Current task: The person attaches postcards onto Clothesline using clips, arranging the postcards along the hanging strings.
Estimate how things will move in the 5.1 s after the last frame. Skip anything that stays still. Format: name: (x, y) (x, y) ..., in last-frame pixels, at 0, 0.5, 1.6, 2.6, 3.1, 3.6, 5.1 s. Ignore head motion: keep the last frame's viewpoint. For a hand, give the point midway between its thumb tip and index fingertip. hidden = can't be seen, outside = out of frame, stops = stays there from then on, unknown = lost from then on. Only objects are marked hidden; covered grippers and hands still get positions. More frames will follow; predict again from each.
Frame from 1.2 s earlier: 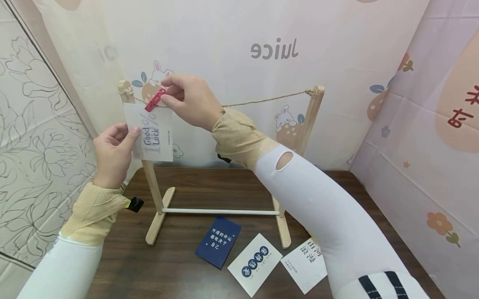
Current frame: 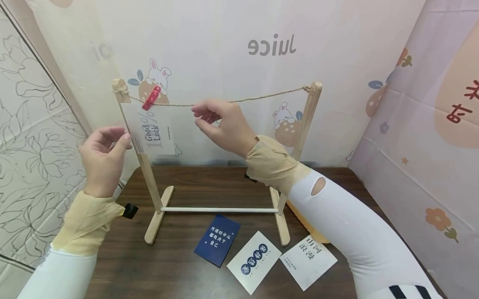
left hand: (131, 132) (145, 142) (174, 164) (192, 182) (200, 191) (207, 198) (224, 233)
right hand: (201, 116) (218, 126) (242, 150) (255, 167) (259, 175) (264, 182) (279, 195)

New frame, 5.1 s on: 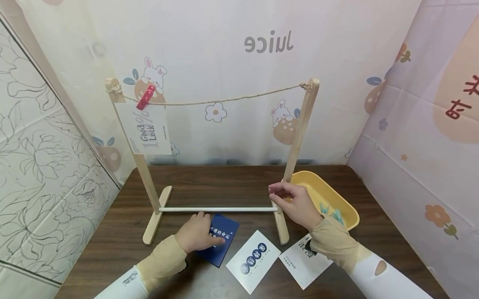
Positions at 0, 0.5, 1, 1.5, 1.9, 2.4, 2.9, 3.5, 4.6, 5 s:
navy blue postcard: (217, 240) (217, 239) (217, 240) (215, 239) (216, 239) (215, 238) (213, 237) (211, 232) (209, 225) (208, 224)
left hand: (223, 233) (227, 238) (226, 242) (220, 243) (220, 241) (219, 241) (217, 238) (217, 229) (215, 223) (215, 223)
right hand: (277, 194) (282, 195) (285, 197) (295, 194) (305, 189) (310, 188) (314, 197) (324, 205) unknown

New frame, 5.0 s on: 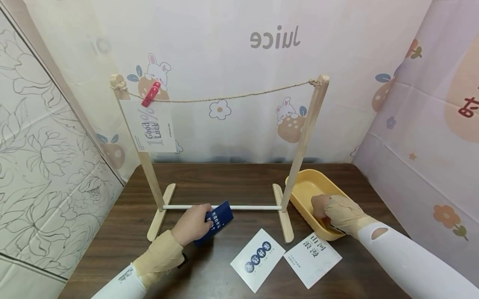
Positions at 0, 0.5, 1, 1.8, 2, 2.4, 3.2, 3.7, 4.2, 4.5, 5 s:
navy blue postcard: (213, 223) (212, 223) (213, 218) (214, 209) (213, 207) (212, 202) (211, 193) (210, 192) stops
yellow clip: hidden hidden (314, 203) (315, 186) (316, 180) (315, 174) (314, 167) (309, 167) (302, 168) (298, 169) (291, 171)
left hand: (219, 221) (219, 221) (218, 218) (216, 210) (217, 207) (216, 203) (214, 194) (213, 194) stops

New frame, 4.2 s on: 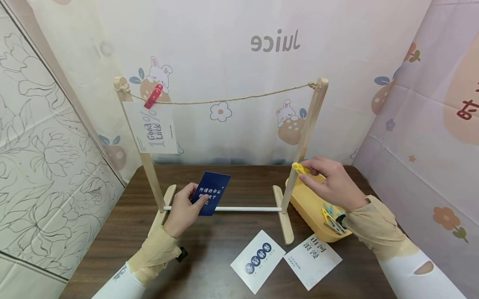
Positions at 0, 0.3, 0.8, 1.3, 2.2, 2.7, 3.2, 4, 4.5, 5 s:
navy blue postcard: (210, 194) (210, 194) (208, 192) (206, 189) (204, 180) (203, 171) (200, 165) (194, 153) (193, 147) (195, 143)
yellow clip: (302, 169) (298, 170) (290, 172) (287, 171) (275, 165) (269, 163) (263, 160) (255, 149) (247, 139) (240, 133)
left hand: (213, 195) (212, 195) (210, 194) (210, 190) (207, 181) (206, 172) (203, 164) (199, 152) (198, 146) (198, 141)
right hand: (308, 174) (305, 173) (299, 173) (296, 174) (281, 166) (275, 164) (272, 161) (265, 151) (257, 141) (249, 134)

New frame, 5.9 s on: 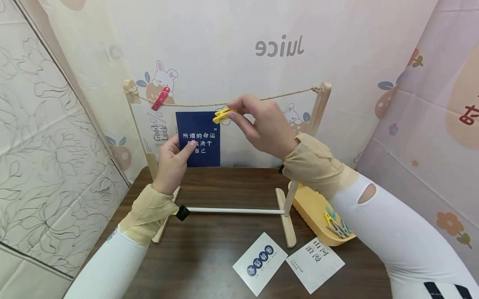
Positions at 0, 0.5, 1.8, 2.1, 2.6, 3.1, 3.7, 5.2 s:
yellow clip: (224, 115) (213, 102) (202, 105) stops
left hand: (202, 135) (202, 134) (204, 131) (204, 131) (206, 137) (205, 151) (205, 158) (215, 178)
right hand: (236, 111) (225, 98) (208, 94) (205, 95) (204, 95) (211, 95) (224, 108) (264, 147)

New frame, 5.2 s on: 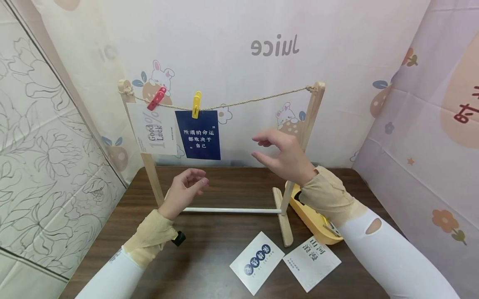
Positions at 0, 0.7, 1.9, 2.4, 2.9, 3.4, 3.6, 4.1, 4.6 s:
white postcard with blue circles: (257, 262) (257, 262) (257, 262) (257, 262) (258, 263) (257, 263) (257, 263) (251, 261) (246, 258)
left hand: (212, 178) (225, 192) (252, 226) (255, 237) (259, 252) (261, 261) (262, 263) (255, 264) (254, 262)
right hand: (260, 147) (268, 161) (280, 179) (287, 185) (295, 190) (302, 192) (307, 193) (314, 191) (321, 189)

